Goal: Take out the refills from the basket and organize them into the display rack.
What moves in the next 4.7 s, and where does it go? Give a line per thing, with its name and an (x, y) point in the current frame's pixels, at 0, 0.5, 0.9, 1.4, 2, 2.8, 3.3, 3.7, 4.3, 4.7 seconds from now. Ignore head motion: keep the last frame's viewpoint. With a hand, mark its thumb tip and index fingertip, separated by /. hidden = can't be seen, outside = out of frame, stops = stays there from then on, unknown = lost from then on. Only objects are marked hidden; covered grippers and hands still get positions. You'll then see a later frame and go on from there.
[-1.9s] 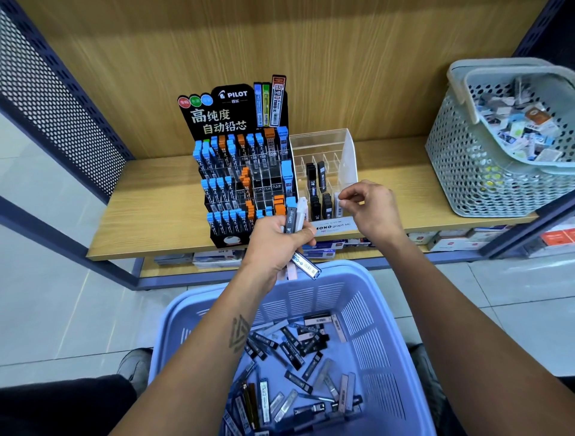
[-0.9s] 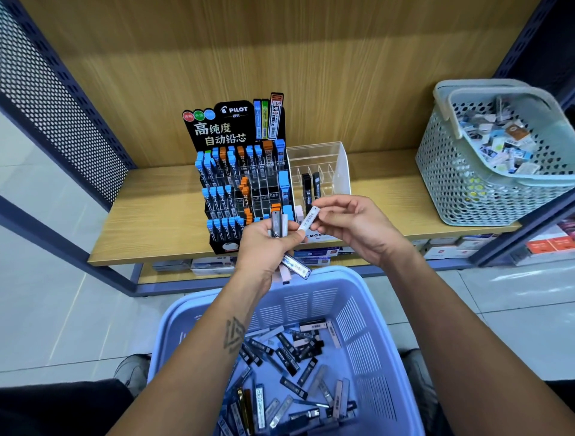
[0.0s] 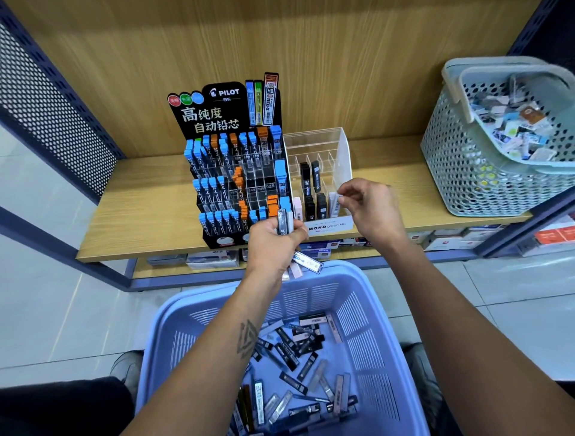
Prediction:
blue-capped lead refill case: (307, 262) (308, 264) (301, 257) (286, 229) (272, 229) (282, 122) (276, 141) stops
pink lead refill case: (296, 270) (296, 272) (289, 268) (254, 252) (246, 280) (236, 235) (239, 239) (244, 249) (295, 205) (310, 204)
white lead refill case: hidden hidden hidden hidden hidden (233, 182) (236, 187) (249, 196) (270, 210) (288, 213)
black lead refill case: (282, 222) (284, 222) (274, 219) (223, 212) (248, 218) (224, 179) (227, 184) (221, 199) (262, 207) (280, 213)
pink lead refill case: hidden hidden hidden (251, 261) (246, 253) (237, 241) (246, 251) (253, 259) (264, 272) (274, 271)
left hand: (303, 233)/(303, 228) (305, 234)/(305, 229) (293, 224)/(294, 224) (251, 217)/(248, 218) (275, 227)/(267, 231) (251, 184)/(248, 187) (253, 190)/(251, 193) (236, 189)/(237, 208) (284, 209)/(285, 220) (300, 214)/(301, 221)
right hand: (342, 196)/(340, 189) (339, 204)/(336, 196) (332, 203)/(328, 201) (302, 243)/(301, 241) (281, 222)/(278, 214) (289, 107)/(285, 95) (292, 136)/(283, 129) (253, 256)/(262, 238) (295, 212)/(288, 179) (312, 197)/(309, 186)

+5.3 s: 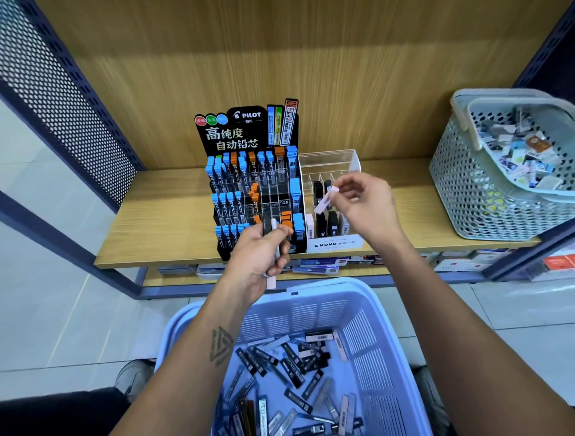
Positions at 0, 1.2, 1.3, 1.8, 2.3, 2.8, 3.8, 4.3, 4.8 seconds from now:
pink lead refill case: (326, 200) (306, 197) stops
white lead refill case: (274, 226) (274, 219) (274, 219) (292, 229) (299, 224) (313, 226) (355, 188) (340, 194) (338, 197)
black lead refill case: (267, 221) (267, 218) (267, 218) (277, 232) (262, 230) (283, 234) hidden hidden hidden
pink lead refill case: (271, 281) (268, 277) (270, 277) (273, 286) (265, 283) (283, 284) (298, 289) (292, 289) (290, 290)
left hand: (284, 232)/(290, 234) (286, 224)/(287, 230) (286, 227)/(288, 229) (296, 244)/(298, 240) (284, 241)/(291, 231) (302, 245)/(305, 237) (314, 229)/(315, 244) (309, 229)/(309, 244) (308, 229)/(309, 245)
right hand: (331, 194)/(333, 189) (308, 184)/(306, 177) (313, 180)/(309, 175) (300, 221)/(295, 213) (317, 210)/(308, 204) (324, 222)/(323, 210) (357, 179)/(354, 173) (350, 184)/(344, 186) (332, 182)/(326, 170)

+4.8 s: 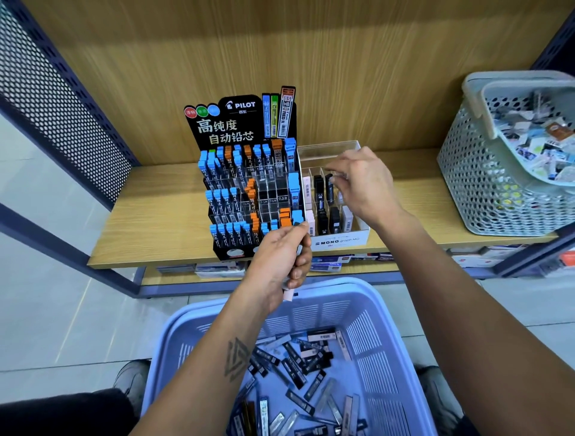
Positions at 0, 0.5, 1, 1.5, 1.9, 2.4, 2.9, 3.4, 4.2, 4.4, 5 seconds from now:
white lead refill case: (340, 193) (343, 190) (348, 185) stops
black lead refill case: hidden hidden (293, 238) (303, 223) (313, 213) (319, 229) (362, 183) (330, 190) stops
white lead refill case: hidden hidden hidden (271, 263) (278, 250) (278, 219) (284, 227) (284, 235) (289, 262) (302, 240) (323, 219)
pink lead refill case: (288, 294) (286, 295) (284, 297) (269, 291) (274, 277) (276, 268) (283, 276) (281, 285) (286, 293) (282, 277) (279, 278)
left hand: (308, 228)/(309, 245) (304, 229)/(305, 245) (284, 208)/(308, 244) (279, 217)/(302, 238) (292, 220)/(299, 226) (303, 213)/(306, 209) (301, 232)/(304, 216) (298, 240)/(303, 227) (275, 204)/(299, 223) (283, 216)/(306, 235) (301, 238)/(303, 229)
right hand: (334, 177)/(327, 163) (330, 174)/(330, 170) (296, 211)/(298, 220) (317, 208)/(317, 202) (330, 212)/(324, 198) (322, 234)/(320, 221) (360, 177)/(359, 160) (333, 185)/(331, 174) (290, 256)/(290, 248) (312, 227)/(312, 225) (337, 221)/(333, 207)

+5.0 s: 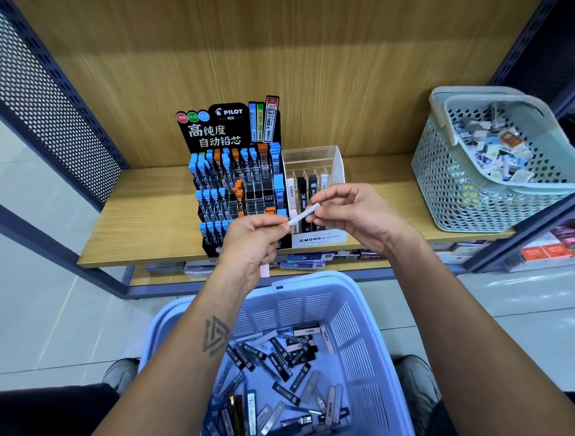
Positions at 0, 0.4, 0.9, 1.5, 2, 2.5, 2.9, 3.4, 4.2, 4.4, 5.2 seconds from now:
white lead refill case: (304, 214) (299, 212) (316, 209) (332, 178) (326, 187) (328, 182) stops
pink lead refill case: (264, 270) (262, 269) (285, 266) (288, 258) (291, 243) (285, 230) (287, 241) (301, 212) (293, 196) stops
left hand: (285, 233)/(287, 225) (283, 227)/(281, 216) (301, 225)/(304, 222) (288, 242)/(300, 226) (290, 241)/(294, 213) (282, 226)/(278, 202) (295, 231)/(273, 197) (293, 232)/(288, 221) (291, 229)/(272, 203) (290, 228)/(271, 203) (282, 229)/(270, 199)
right hand: (317, 216)/(313, 205) (314, 216)/(310, 202) (329, 214)/(324, 201) (334, 173)/(333, 164) (332, 182)/(330, 174) (292, 206)/(290, 203) (286, 219)/(283, 212) (307, 197)/(307, 190) (291, 182)/(287, 179) (292, 182)/(288, 179) (315, 179)/(310, 178)

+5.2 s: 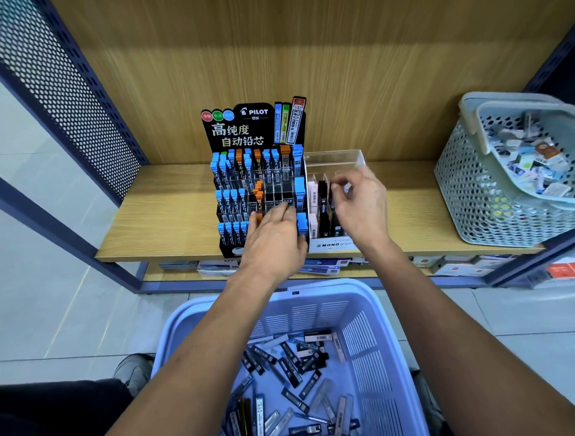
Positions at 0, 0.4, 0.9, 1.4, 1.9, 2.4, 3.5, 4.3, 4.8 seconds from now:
bunch of assorted lead refill cases: hidden hidden hidden hidden hidden hidden (272, 364) (272, 353) (267, 287)
left hand: (302, 233)/(290, 202) (280, 309)/(285, 313) (258, 415)/(234, 380) (267, 404)/(241, 372) (274, 409)/(247, 381) (285, 417)/(253, 393) (278, 361)/(271, 372) (288, 331)/(295, 346) (298, 272)/(290, 286)
right hand: (338, 184)/(333, 183) (303, 289)/(301, 286) (309, 387)/(313, 335) (295, 391)/(307, 329) (302, 400)/(304, 335) (306, 394)/(298, 354) (310, 368)/(298, 348) (290, 328)/(290, 319) (298, 285)/(298, 286)

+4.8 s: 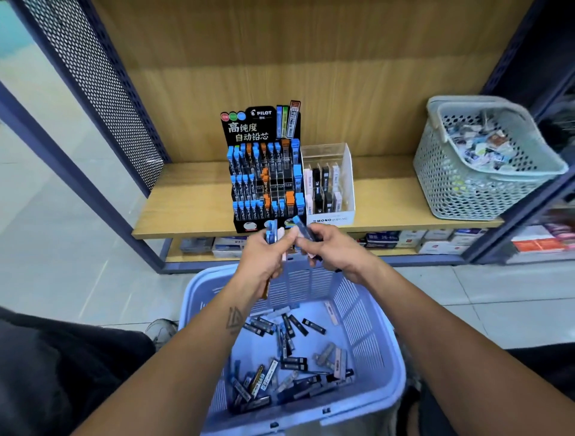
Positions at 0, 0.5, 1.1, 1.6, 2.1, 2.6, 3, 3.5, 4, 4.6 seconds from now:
bunch of assorted lead refill cases: (273, 241) (279, 240) (275, 239) (274, 254) (279, 224) (292, 211) (285, 208) (292, 216) (291, 210) (275, 199)
black lead refill case: hidden hidden (322, 272) (308, 237) (304, 206) (318, 198) (324, 175) (320, 181) (323, 168) (323, 168)
left hand: (296, 228)/(290, 242) (302, 231)/(289, 244) (286, 234)/(281, 242) (286, 241)/(279, 241) (297, 212)/(297, 217) (312, 202)/(310, 207) (298, 198)/(297, 202) (309, 207)/(307, 210) (305, 198)/(301, 205) (292, 173)/(290, 195)
right hand: (296, 238)/(297, 241) (283, 260)/(292, 241) (284, 260)/(291, 244) (310, 242)/(297, 224) (311, 209)/(306, 202) (326, 196)/(324, 192) (333, 167)/(332, 161) (322, 173)/(319, 169) (302, 188)/(305, 188) (300, 202)/(299, 196)

